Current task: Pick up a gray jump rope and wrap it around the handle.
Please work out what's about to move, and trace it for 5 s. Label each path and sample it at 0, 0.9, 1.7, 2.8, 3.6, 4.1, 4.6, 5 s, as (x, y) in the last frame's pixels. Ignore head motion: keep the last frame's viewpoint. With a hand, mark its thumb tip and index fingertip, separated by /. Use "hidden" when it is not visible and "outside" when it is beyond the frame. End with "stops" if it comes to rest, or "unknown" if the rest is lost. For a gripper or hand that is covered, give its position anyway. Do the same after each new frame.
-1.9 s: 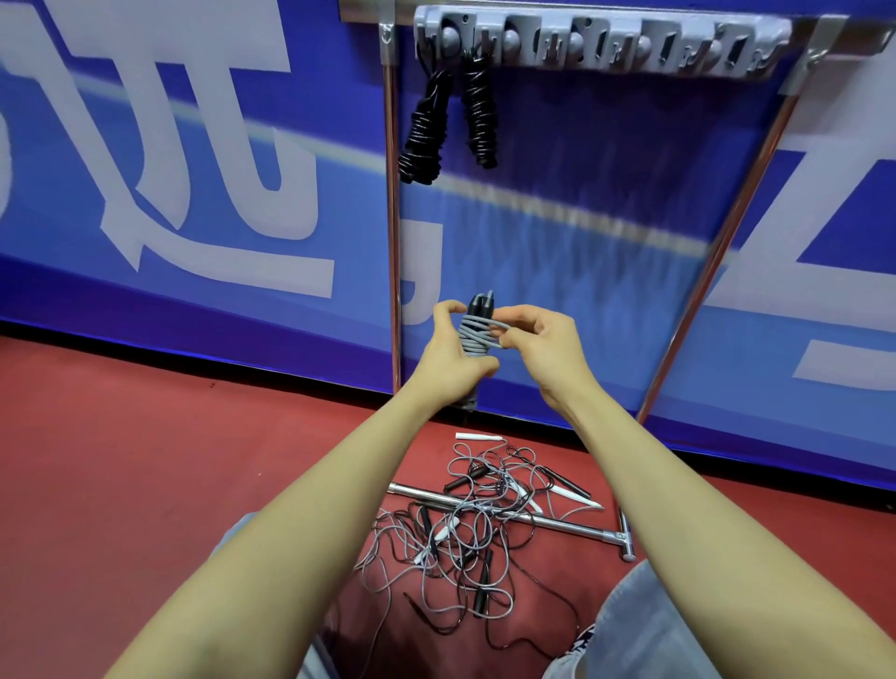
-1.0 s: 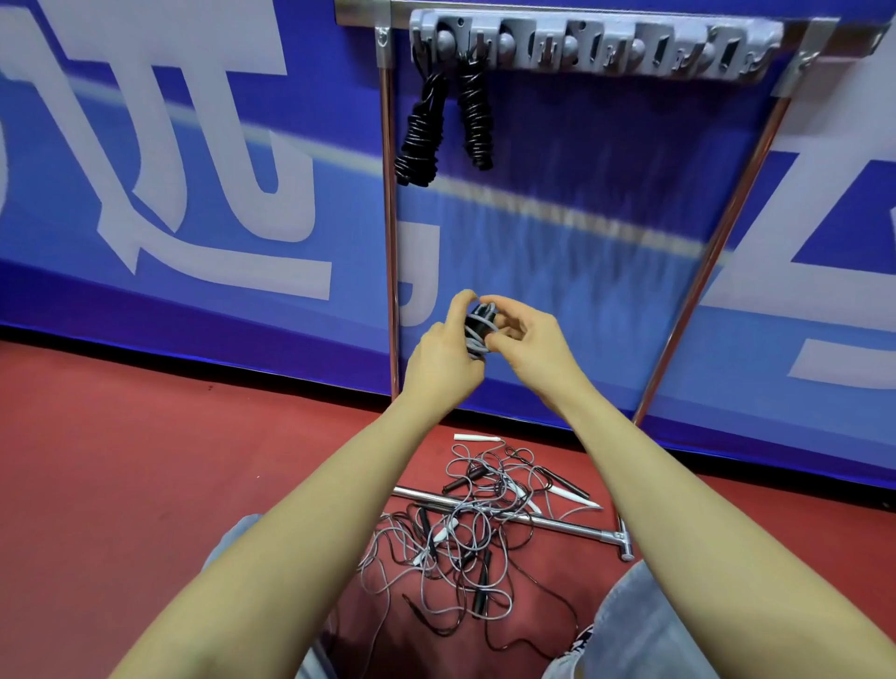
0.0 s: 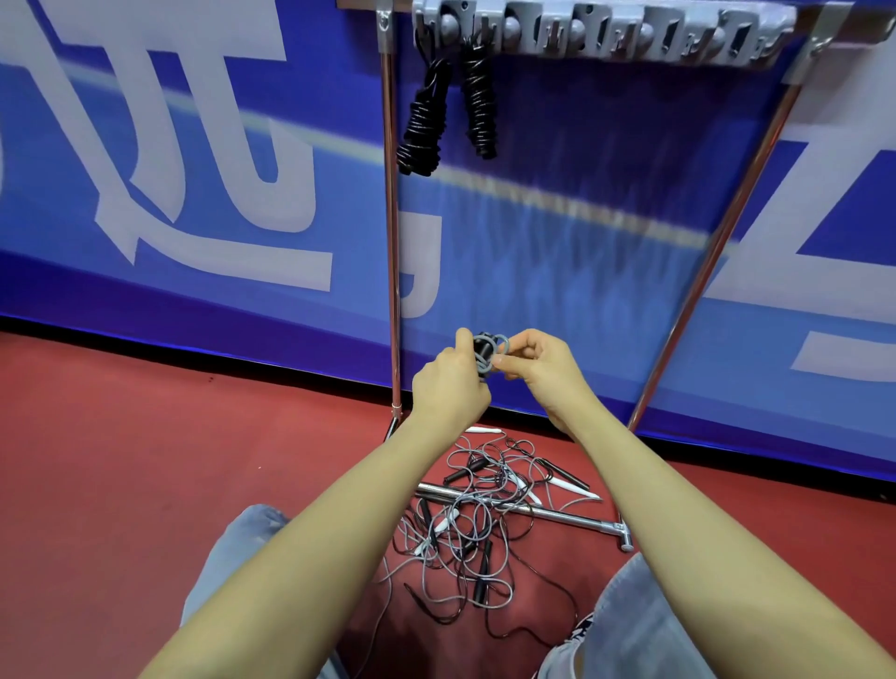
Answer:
gray jump rope with black handles: (483, 356) (475, 362) (468, 363) (469, 368) (459, 389) (479, 372) (490, 362) (480, 325)
left hand: (473, 375)/(463, 345) (475, 385)/(465, 356) (491, 350)/(457, 361) (451, 387)/(441, 344) (480, 402)/(461, 363) (486, 395)/(478, 338) (478, 384)/(494, 314) (499, 279)/(492, 269)
right hand: (493, 363)/(501, 356) (489, 351)/(505, 360) (490, 367)/(498, 368) (490, 368)/(501, 371) (494, 328)/(485, 321) (513, 319)/(496, 313) (526, 331)/(502, 330) (518, 252)/(507, 253)

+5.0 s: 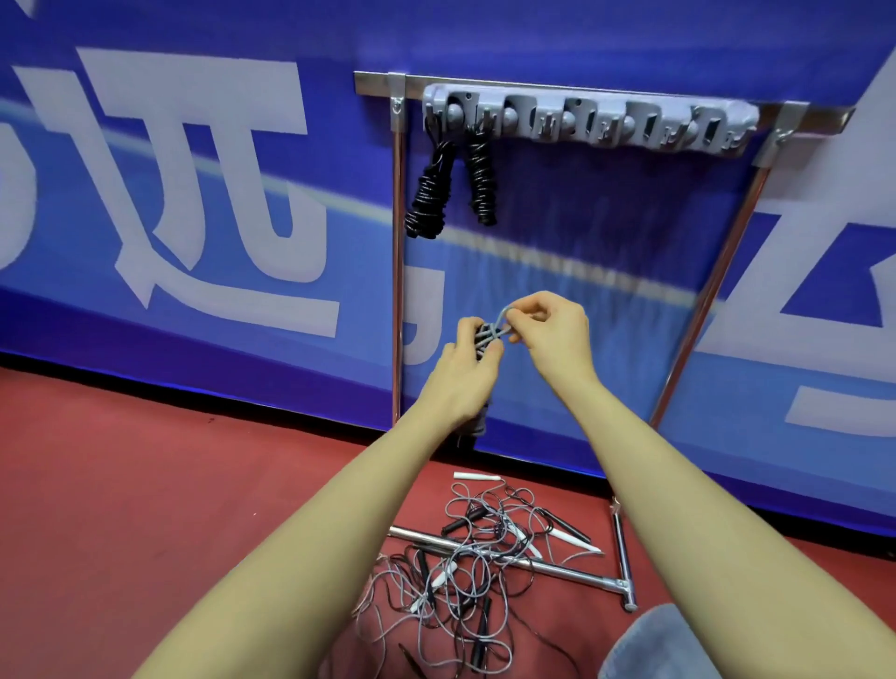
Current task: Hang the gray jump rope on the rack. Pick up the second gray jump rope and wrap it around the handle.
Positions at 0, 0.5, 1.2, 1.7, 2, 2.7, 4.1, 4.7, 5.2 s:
gray jump rope with black handles: (480, 378) (515, 255) (520, 219) (534, 190) stops
gray jump rope with black handles: (462, 577) (462, 577) (462, 577) (462, 577) (462, 577) (443, 566) (469, 408) (473, 368) (496, 384)
left hand: (499, 343)/(491, 333) (523, 176)/(520, 183) (530, 129)/(533, 136) (502, 203)/(505, 199) (453, 334)/(460, 336) (414, 537)/(415, 532) (467, 335)/(475, 340) (485, 347)/(477, 368) (475, 317)/(480, 340)
right hand: (516, 318)/(506, 319) (533, 170)/(523, 166) (557, 129)/(551, 131) (544, 213)/(535, 208) (496, 333)/(483, 331) (444, 548)/(433, 544) (476, 380)/(473, 396) (519, 315)/(505, 314) (489, 378)/(481, 400)

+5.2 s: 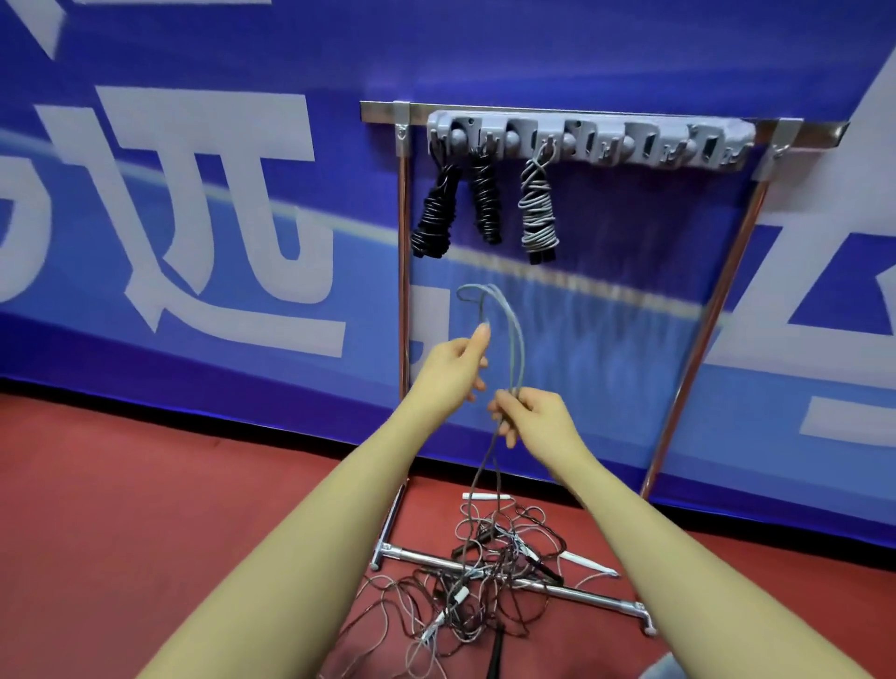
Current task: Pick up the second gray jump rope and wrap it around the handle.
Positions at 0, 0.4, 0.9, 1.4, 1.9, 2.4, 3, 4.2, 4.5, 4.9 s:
gray jump rope with black handles: (510, 396) (500, 389) (486, 406) (499, 396) (523, 394) (515, 402) (500, 422) (519, 404) (510, 413) (510, 407)
left hand: (485, 331)/(490, 354) (495, 411)/(488, 429) (492, 328)/(494, 355) (487, 413)/(484, 433) (521, 320)/(522, 346) (510, 408)/(504, 426) (502, 343)/(503, 375) (525, 358)/(516, 378) (493, 381)/(508, 369) (505, 419)/(500, 440)
right hand: (500, 392)/(493, 415) (526, 345)/(508, 355) (475, 429)/(471, 448) (531, 352)/(514, 361) (494, 416)/(487, 433) (541, 346)/(523, 357) (489, 420)/(493, 428) (486, 444)/(485, 433) (529, 379)/(516, 396) (569, 348)/(544, 361)

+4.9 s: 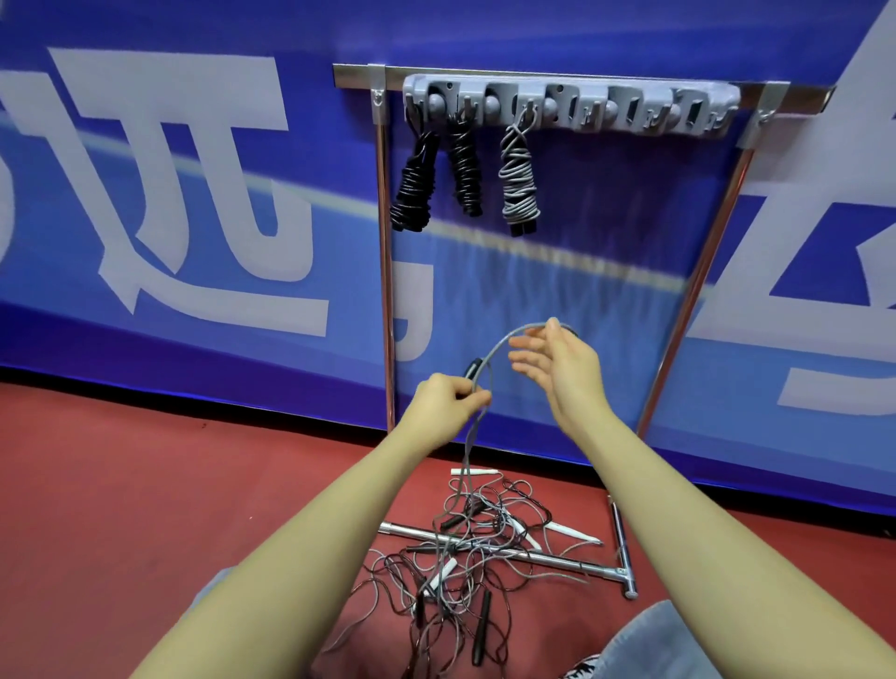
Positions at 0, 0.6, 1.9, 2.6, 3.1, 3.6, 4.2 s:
gray jump rope with black handles: (479, 378) (475, 397) (465, 386) (482, 368) (471, 363) (462, 372) (475, 375)
left hand: (484, 394)/(479, 414) (460, 372)/(471, 355) (487, 392)/(474, 402) (458, 360)/(454, 354) (458, 361)/(463, 378) (477, 329)/(466, 348) (463, 330)/(464, 340)
right hand: (547, 322)/(522, 334) (515, 341)/(501, 346) (537, 326)/(528, 324) (500, 342)/(481, 351) (482, 349)/(476, 368) (506, 348)/(498, 400) (527, 360)/(509, 397)

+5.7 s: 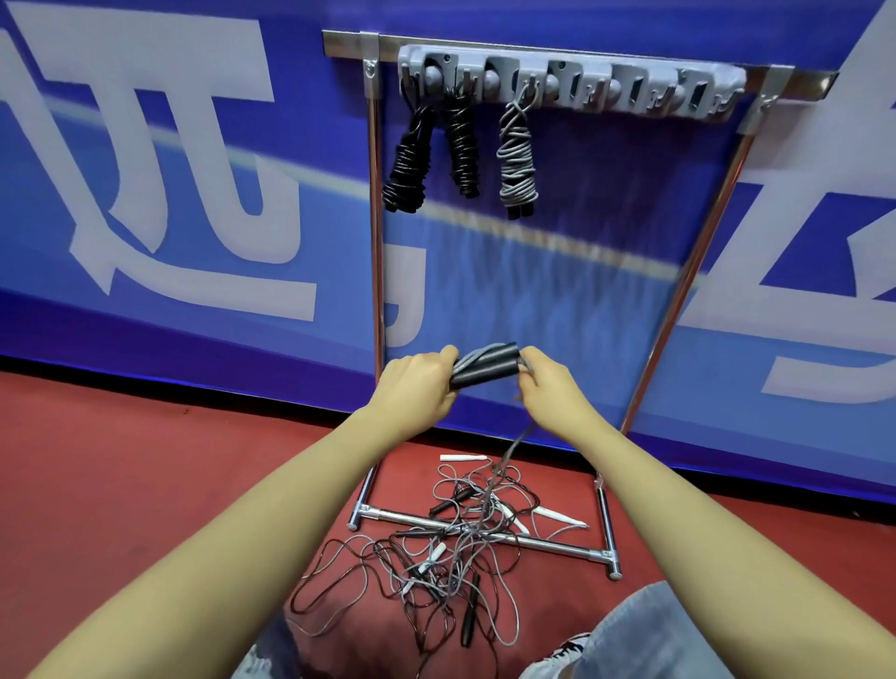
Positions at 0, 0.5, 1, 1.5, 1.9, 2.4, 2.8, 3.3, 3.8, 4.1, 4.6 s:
gray jump rope with black handles: (473, 368) (467, 364) (485, 395) (472, 339) (478, 378) (497, 388) (483, 330) (491, 393) (497, 392) (505, 329) (484, 354)
left hand: (450, 373)/(443, 367) (437, 370)/(429, 369) (451, 387)/(450, 382) (446, 350)/(437, 344) (436, 368)/(442, 362) (461, 360)/(467, 363) (448, 346)/(446, 336) (451, 372)/(460, 366) (465, 368)/(470, 368) (486, 343)/(473, 337) (438, 358)/(449, 347)
right hand: (525, 371)/(511, 378) (521, 367)/(513, 372) (493, 355)/(511, 352) (496, 382)/(503, 394) (508, 353)/(488, 344) (501, 368)/(509, 364) (498, 378)/(512, 386) (514, 340)/(508, 338) (503, 361)/(523, 377) (511, 354)/(515, 377) (513, 374)/(516, 382)

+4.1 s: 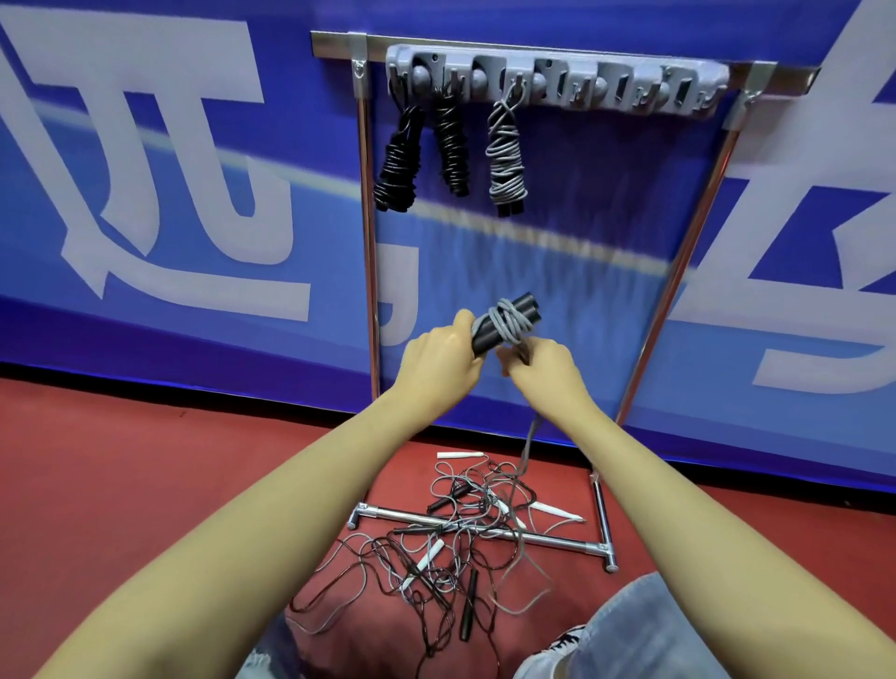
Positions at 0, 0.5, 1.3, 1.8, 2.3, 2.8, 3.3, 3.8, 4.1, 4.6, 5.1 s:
gray jump rope with black handles: (496, 326) (475, 351) (491, 380) (475, 313) (475, 375) (487, 393) (470, 300) (462, 369) (463, 375) (479, 376) (466, 294)
left hand: (477, 340)/(464, 334) (430, 356)/(441, 345) (465, 357)/(469, 356) (456, 330)/(446, 325) (439, 359)/(450, 352) (460, 384)/(474, 368) (454, 320)/(440, 307) (426, 358)/(431, 354) (411, 383)/(409, 372) (457, 347)/(440, 353) (445, 323)/(430, 305)
right hand: (502, 350)/(507, 373) (504, 370)/(507, 378) (498, 329)/(517, 353) (488, 358)/(503, 369) (500, 352)/(498, 353) (482, 350)/(503, 366) (491, 353)/(504, 363) (486, 360)/(471, 353) (484, 355)/(468, 355) (481, 336)/(497, 352) (486, 352)/(502, 362)

